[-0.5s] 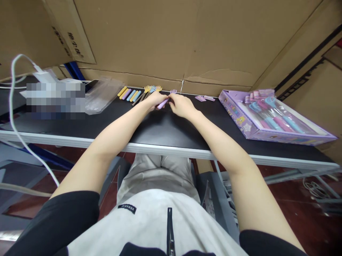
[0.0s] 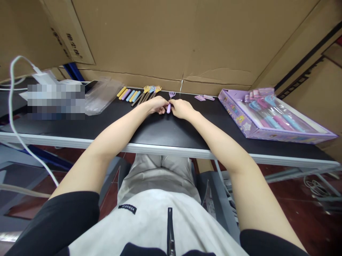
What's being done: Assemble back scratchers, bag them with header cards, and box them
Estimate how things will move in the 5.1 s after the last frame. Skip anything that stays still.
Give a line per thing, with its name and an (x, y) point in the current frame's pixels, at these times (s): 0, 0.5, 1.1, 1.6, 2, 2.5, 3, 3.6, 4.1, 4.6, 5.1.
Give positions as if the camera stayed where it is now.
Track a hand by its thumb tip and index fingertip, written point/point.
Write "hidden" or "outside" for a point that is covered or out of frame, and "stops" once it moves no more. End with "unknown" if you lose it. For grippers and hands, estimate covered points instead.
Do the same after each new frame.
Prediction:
purple telescopic back scratcher: (170, 102) (173, 103) (176, 101) (180, 101) (183, 101) stops
clear plastic bag: hidden hidden hidden hidden hidden hidden hidden (103, 91) (93, 60) (128, 48) (142, 66)
left hand: (168, 106)/(170, 108) (169, 108)/(171, 110) (168, 109)/(169, 106) (168, 109)/(169, 106) (166, 111)/(168, 107) (117, 80)/(113, 81) (109, 98)/(86, 88) (125, 78)/(116, 75) (90, 66)/(79, 53) (122, 61)/(116, 43) (151, 79)/(147, 67)
right hand: (172, 107)/(169, 105) (176, 107)/(172, 102) (180, 107)/(174, 98) (182, 108)/(178, 105) (189, 108)/(181, 103) (193, 109)/(190, 104) (192, 107)/(189, 104) (192, 107)/(188, 104) (192, 107)/(188, 104) (186, 97)/(184, 93) (156, 103)/(159, 101)

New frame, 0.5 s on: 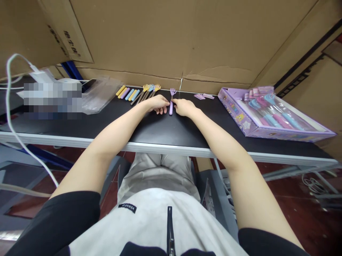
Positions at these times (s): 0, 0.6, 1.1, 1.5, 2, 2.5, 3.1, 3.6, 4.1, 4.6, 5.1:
purple telescopic back scratcher: (172, 102) (175, 99) (179, 100) (183, 100) stops
clear plastic bag: hidden hidden hidden hidden hidden hidden (102, 89) (91, 58) (127, 46) (141, 64) (151, 80)
left hand: (169, 107)/(171, 109) (167, 107)/(169, 105) (167, 108)/(169, 105) (166, 110)/(168, 106) (116, 78)/(112, 80) (108, 97)/(85, 87) (123, 76)/(114, 73) (88, 65)/(77, 51) (121, 59)/(114, 41) (150, 77)/(146, 66) (141, 80)/(128, 64)
right hand: (175, 106)/(171, 101) (180, 105)/(173, 97) (182, 107)/(178, 104) (189, 107)/(180, 102) (192, 107)/(190, 102) (191, 106)/(189, 102) (191, 106)/(188, 103) (191, 106)/(188, 103) (186, 96)/(184, 92) (156, 102)/(159, 99) (166, 102)/(169, 102)

